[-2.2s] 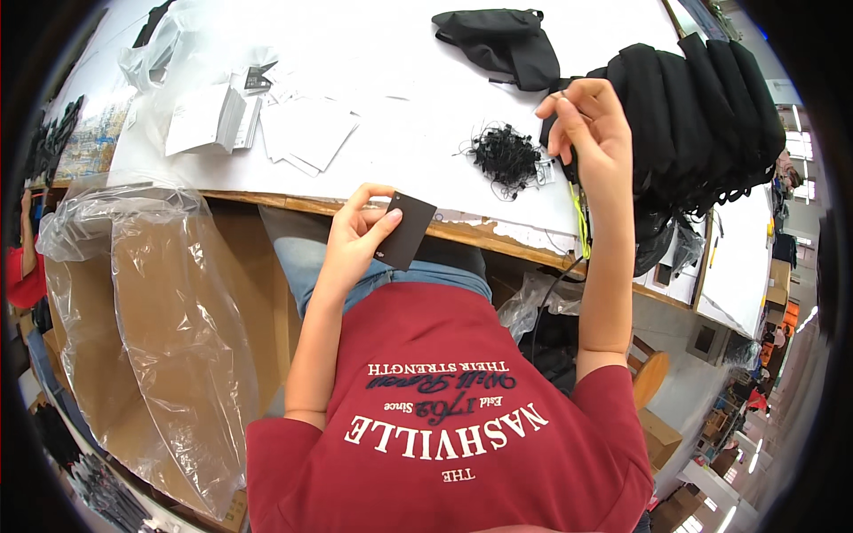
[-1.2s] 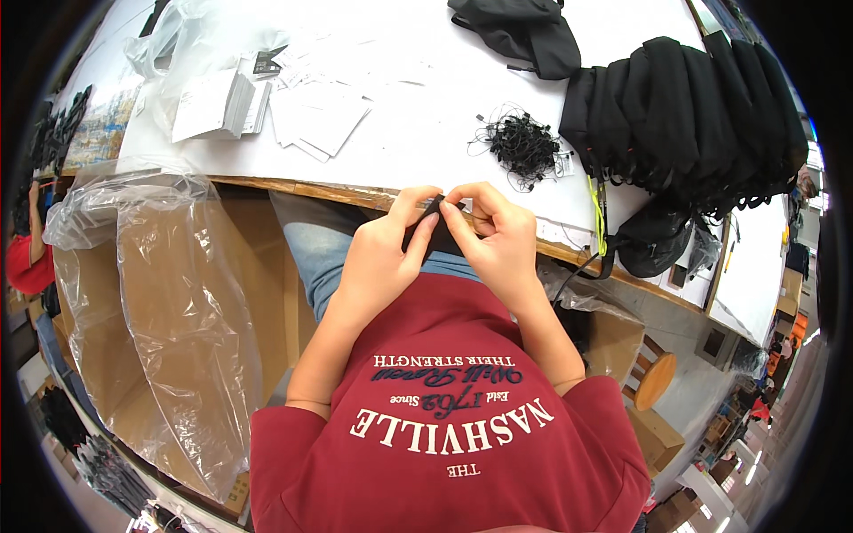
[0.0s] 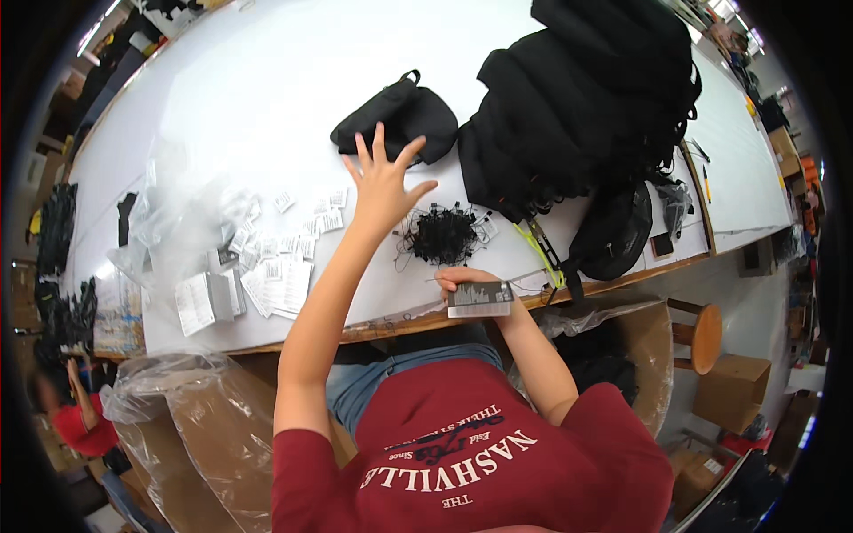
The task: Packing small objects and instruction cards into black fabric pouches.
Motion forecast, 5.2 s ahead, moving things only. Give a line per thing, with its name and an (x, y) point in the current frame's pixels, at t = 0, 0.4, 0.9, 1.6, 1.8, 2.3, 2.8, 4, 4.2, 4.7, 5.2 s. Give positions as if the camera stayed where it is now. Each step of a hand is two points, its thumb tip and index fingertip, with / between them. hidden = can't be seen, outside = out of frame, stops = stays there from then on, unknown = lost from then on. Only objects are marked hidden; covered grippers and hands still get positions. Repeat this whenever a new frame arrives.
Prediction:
black zippered fabric pouch: (382, 117) (384, 111) (357, 181) (341, 271) (340, 274) (316, 294) (316, 294) (316, 294) (316, 294) (316, 294) (361, 278)
black zippered fabric pouch: (429, 123) (431, 119) (391, 118) (305, 236) stops
black zippered fabric pouch: hidden hidden (309, 117) hidden hidden hidden hidden hidden hidden hidden (331, 297)
black and white hang tag: (480, 300) (476, 303) (479, 307) (410, 333) (405, 327) (380, 329) (359, 355) (383, 351) (383, 351) (381, 366) (433, 361)
thin black tag string: (437, 280) (436, 283) (438, 289) (386, 314) (376, 313) (344, 319) (351, 333) (370, 329) (370, 329) (375, 340) hidden
left hand: (426, 193)/(417, 154) (405, 154)/(414, 124) (330, 152)/(330, 145) (346, 323)/(338, 322) (360, 321)/(356, 322) (327, 328)/(324, 325) (325, 346)/(326, 339) unknown
right hand: (447, 271)/(457, 288) (436, 279)/(452, 293) (442, 279)/(456, 291) (401, 301)/(400, 306) (383, 309)/(388, 305) (388, 302)/(386, 283) (374, 332)/(372, 319) (378, 326)/(376, 324) (378, 328)/(376, 326) (378, 337)/(377, 336) (398, 274)/(392, 275)

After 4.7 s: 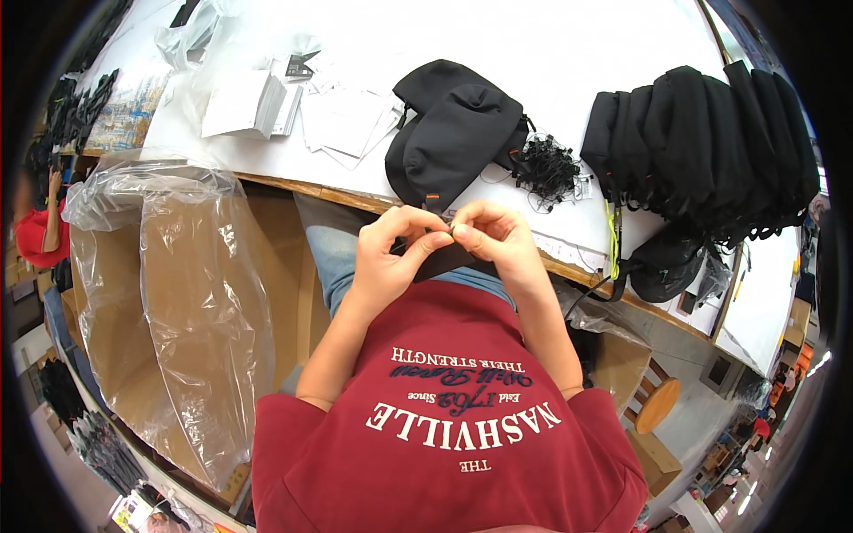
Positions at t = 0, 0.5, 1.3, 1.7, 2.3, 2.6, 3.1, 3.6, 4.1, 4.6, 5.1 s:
black zippered fabric pouch: (449, 144) (468, 158) (476, 241) (493, 217) (473, 230) (438, 284) (420, 272) (444, 275) (468, 286) (462, 245) (452, 274)
black and white hang tag: (443, 260) (478, 283) hidden hidden hidden hidden (529, 266) (597, 189) (558, 190) (583, 197) hidden
thin black tag string: (450, 229) hidden hidden hidden hidden hidden hidden (548, 237) (544, 263) (558, 250) hidden
left hand: (444, 235)/(439, 228) (467, 238)/(473, 223) (446, 244)/(467, 233) (450, 245)/(468, 229) (422, 281)/(440, 268) (402, 325)/(396, 304) (397, 299)/(418, 261) (416, 308)/(409, 296) (433, 321)/(423, 306) (419, 274)/(416, 256) (430, 284)/(429, 275)
right hand: (459, 227)/(455, 226) (492, 178)/(483, 176) (495, 245)/(501, 233) (513, 212)/(524, 210) (501, 200)/(510, 194) (467, 247)/(451, 243) (523, 274)/(516, 262) (612, 183)/(595, 182) (572, 182)/(554, 193) (605, 200)/(585, 223) (464, 284)/(480, 271)

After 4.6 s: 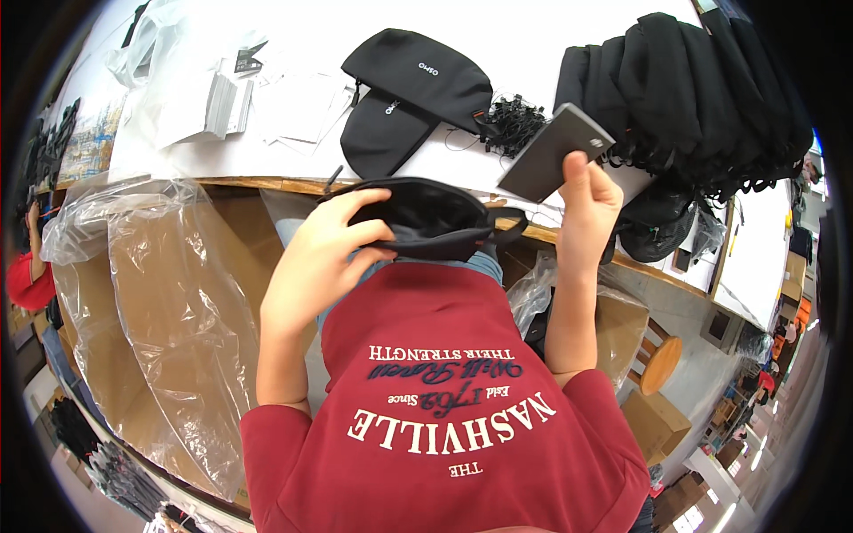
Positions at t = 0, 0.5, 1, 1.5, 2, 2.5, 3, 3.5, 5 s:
black zippered fabric pouch: (420, 220) (426, 248) (424, 238) (410, 155) (375, 162) (388, 173) (428, 213) (430, 236) (381, 167)
small white packet: hidden hidden (279, 89) (430, 164) hidden hidden hidden hidden hidden
left hand: (386, 256)/(381, 238) (401, 266)/(399, 256) (298, 84)/(286, 82) (347, 155)/(303, 106) (364, 172)/(371, 149) (376, 176)/(376, 154) (438, 216)/(435, 183) (430, 174)/(442, 142) (338, 89)/(358, 81)
right hand: (580, 155)/(560, 182) (437, 261)/(454, 245) (445, 271)/(478, 259) (449, 210)/(475, 200) (427, 216)/(440, 195) (474, 186)/(471, 218) (480, 162)/(490, 156) (477, 177)/(487, 172) (423, 255)/(419, 225)

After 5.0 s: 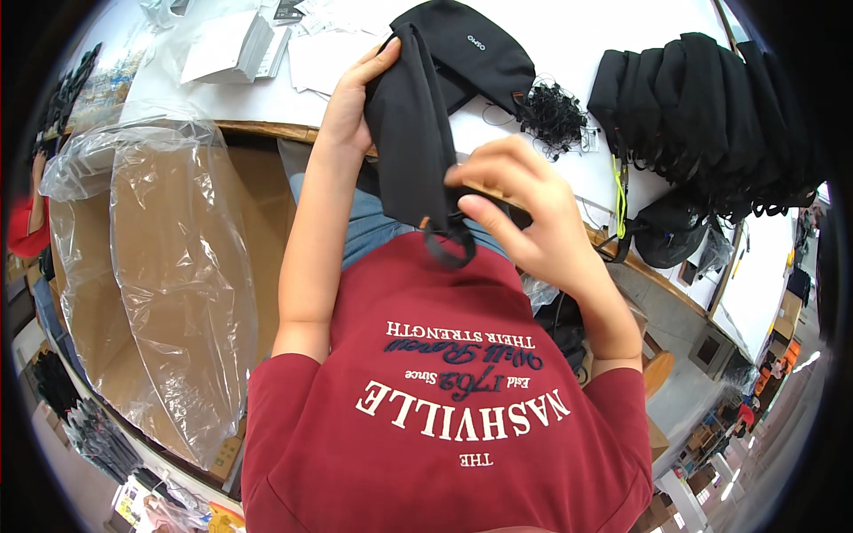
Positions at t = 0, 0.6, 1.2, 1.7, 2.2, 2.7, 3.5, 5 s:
black zippered fabric pouch: (413, 133) (452, 180) (463, 197) (601, 162) hidden hidden hidden hidden
left hand: (390, 43)/(410, 40) (401, 175)/(392, 124) (401, 189)/(392, 163) (385, 201)/(397, 142) (433, 219)/(441, 203) (438, 231)/(445, 226) (322, 84)/(279, 68) (331, 102)/(317, 84)
right hand: (459, 217)/(462, 185) (520, 168)/(483, 164) (533, 200)/(542, 177) (680, 227)/(691, 197) unknown

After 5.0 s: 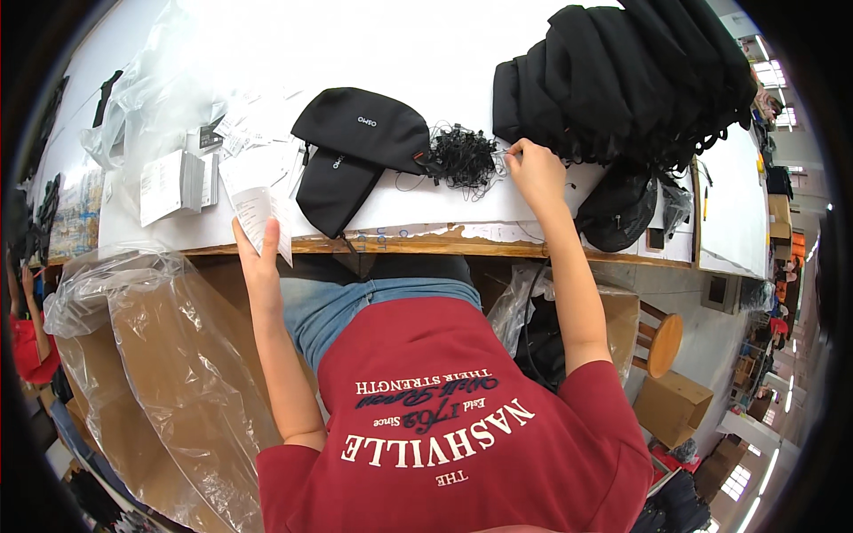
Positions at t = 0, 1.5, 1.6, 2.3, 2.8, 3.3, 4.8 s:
black zippered fabric pouch: (363, 128) (363, 128) (363, 128) (363, 128) (363, 128) (361, 132) (372, 195)
black and white hang tag: (261, 221) (380, 256) (379, 256) (392, 300) (401, 264) (431, 254) hidden
thin black tag string: (504, 155) (412, 238) (412, 238) (402, 271) (411, 257) (442, 246) (404, 260)
left hand: (264, 219)/(250, 202) (393, 253)/(384, 237) (394, 253)/(385, 237) (393, 267)/(391, 271) (348, 216)/(346, 205) (424, 191)/(424, 182) (383, 272)/(382, 259)
right hand: (509, 157)/(515, 157) (416, 248)/(421, 247) (416, 247)/(420, 246) (407, 275)/(410, 269) (419, 261)/(419, 263) (451, 253)/(447, 256) (406, 275)/(400, 263)

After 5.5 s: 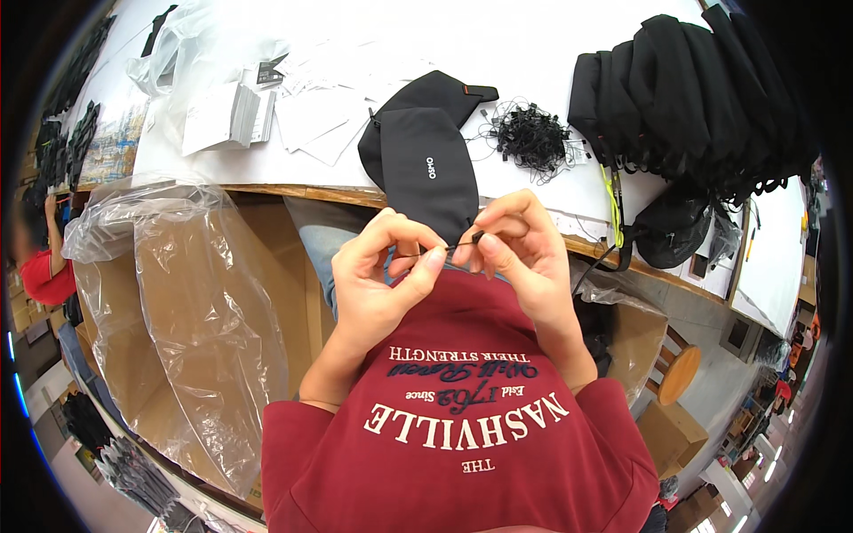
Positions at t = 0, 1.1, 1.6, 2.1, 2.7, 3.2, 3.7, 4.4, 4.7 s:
black zippered fabric pouch: (426, 171) (422, 173) (421, 177) (450, 171) (454, 232) (449, 244) (387, 205) (397, 277) (411, 283)
black and white hang tag: hidden (449, 269) (437, 284) (454, 282) (471, 279) (485, 290) (498, 241) (552, 187) (507, 162)
thin black tag string: (456, 245) (452, 249) (433, 276) hidden hidden hidden hidden (507, 202) (501, 210)
left hand: (436, 251)/(431, 244) (440, 258)/(433, 252) (446, 283)/(440, 279) (489, 290)/(488, 277) (440, 246)/(452, 235) (406, 262)/(415, 250) (368, 229)/(362, 198) (388, 302)/(371, 289) (404, 309)/(393, 287)
right hand: (484, 241)/(481, 222) (461, 253)/(468, 229) (440, 233)/(439, 204) (454, 214)/(467, 202) (478, 234)/(487, 227) (487, 209)/(474, 197) (497, 281)/(473, 231) (553, 199)/(548, 186) (521, 134)/(502, 146)

